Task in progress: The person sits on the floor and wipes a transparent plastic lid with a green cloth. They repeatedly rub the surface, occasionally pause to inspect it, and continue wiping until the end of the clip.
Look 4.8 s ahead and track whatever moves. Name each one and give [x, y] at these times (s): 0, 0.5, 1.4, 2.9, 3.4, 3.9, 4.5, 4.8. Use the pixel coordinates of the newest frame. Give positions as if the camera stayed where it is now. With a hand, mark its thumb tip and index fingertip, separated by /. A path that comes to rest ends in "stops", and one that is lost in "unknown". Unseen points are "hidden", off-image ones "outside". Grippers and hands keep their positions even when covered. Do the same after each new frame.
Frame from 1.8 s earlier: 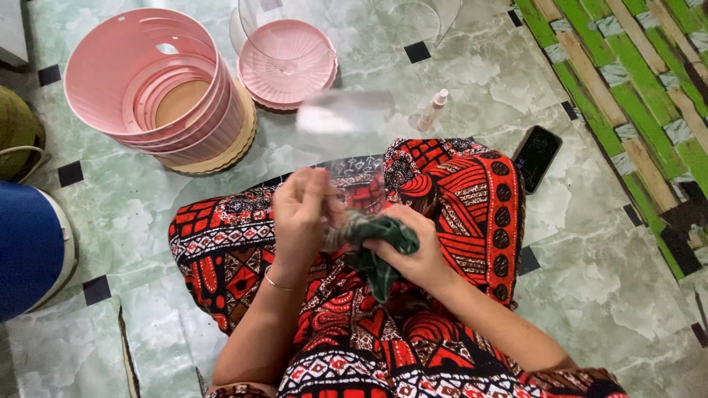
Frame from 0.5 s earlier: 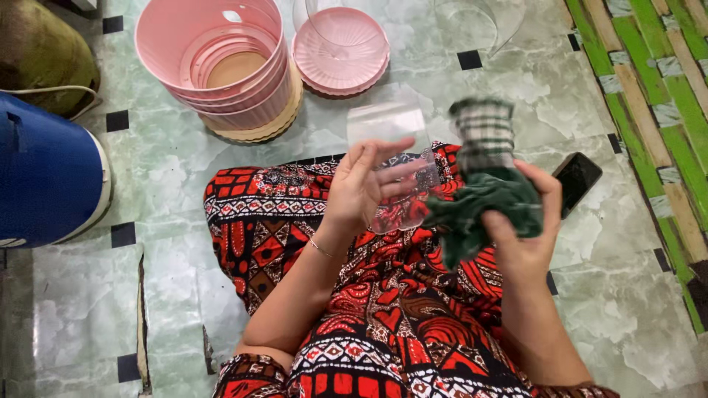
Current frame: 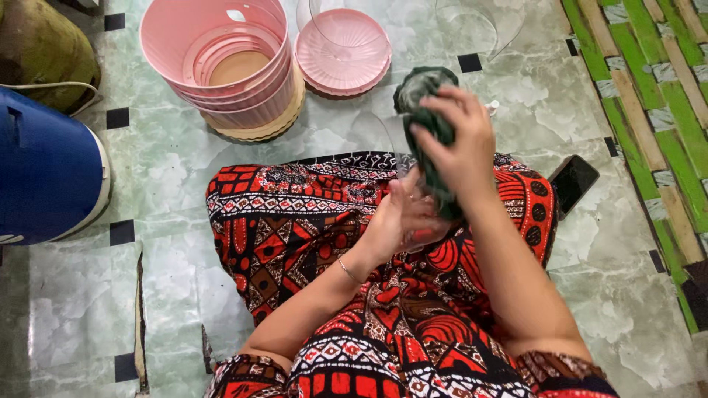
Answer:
transparent curved plastic lid: [403, 171] [391, 164] [368, 148] [399, 170] [366, 158] [381, 171] [380, 167] [374, 161]
green checked cloth: [429, 130] [436, 139] [424, 202] [409, 138] [387, 194] [392, 134] [390, 134] [399, 212]
left hand: [385, 181]/[429, 177] [378, 165]/[396, 146] [339, 146]/[345, 118] [386, 200]/[401, 200] [316, 147]/[400, 138] [363, 171]/[421, 159] [330, 176]/[407, 168] [309, 161]/[379, 126]
right hand: [418, 134]/[426, 107] [415, 165]/[421, 145] [417, 215]/[409, 194] [394, 167]/[392, 141] [382, 245]/[373, 232] [374, 133]/[377, 112] [369, 149]/[366, 129] [398, 256]/[385, 244]

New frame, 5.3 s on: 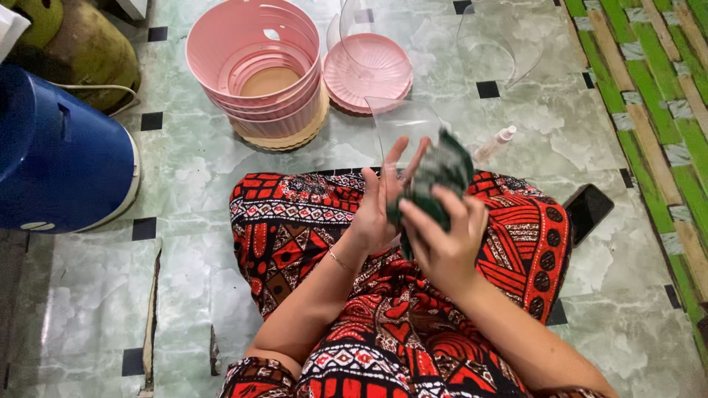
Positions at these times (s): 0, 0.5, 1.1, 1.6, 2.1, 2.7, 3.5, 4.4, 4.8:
transparent curved plastic lid: [406, 160] [406, 166] [413, 192] [410, 191] [418, 184] [397, 160] [395, 180] [387, 177] [407, 171]
green checked cloth: [436, 186] [421, 176] [432, 144] [430, 176] [456, 192] [408, 226] [407, 250] [472, 207] [437, 131]
left hand: [367, 171]/[408, 139] [355, 187]/[412, 153] [421, 222]/[433, 214] [403, 215]/[417, 194] [405, 230]/[422, 190] [382, 141]/[386, 164] [385, 113]/[390, 133] [365, 164]/[394, 139] [381, 174]/[437, 181]
right hand: [408, 221]/[405, 203] [407, 212]/[396, 191] [421, 157]/[416, 142] [412, 219]/[408, 204] [485, 163]/[452, 161] [403, 230]/[416, 216] [407, 257]/[415, 244] [464, 222]/[481, 195] [409, 128]/[423, 106]

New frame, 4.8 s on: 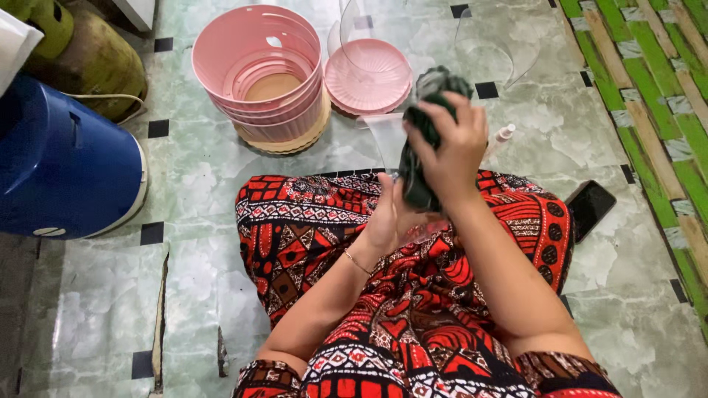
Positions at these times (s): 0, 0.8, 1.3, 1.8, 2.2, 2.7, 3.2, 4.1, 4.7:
transparent curved plastic lid: [405, 171] [386, 158] [387, 160] [416, 153] [383, 159] [436, 177] [432, 175] [440, 181] [447, 194]
green checked cloth: [431, 130] [448, 180] [440, 199] [445, 223] [452, 209] [440, 164] [421, 151] [381, 179] [402, 160]
left hand: [379, 176]/[435, 180] [362, 144]/[371, 120] [364, 145]/[373, 121] [398, 168]/[403, 157] [305, 140]/[364, 152] [342, 167]/[370, 165] [348, 174]/[390, 150] [347, 180]/[394, 158] [370, 167]/[396, 162]
right hand: [404, 129]/[416, 107] [433, 215]/[433, 192] [424, 234]/[416, 215] [438, 221]/[435, 195] [430, 234]/[418, 221] [402, 194]/[414, 157] [399, 180]/[401, 154] [379, 222]/[370, 199] [389, 189]/[387, 164]

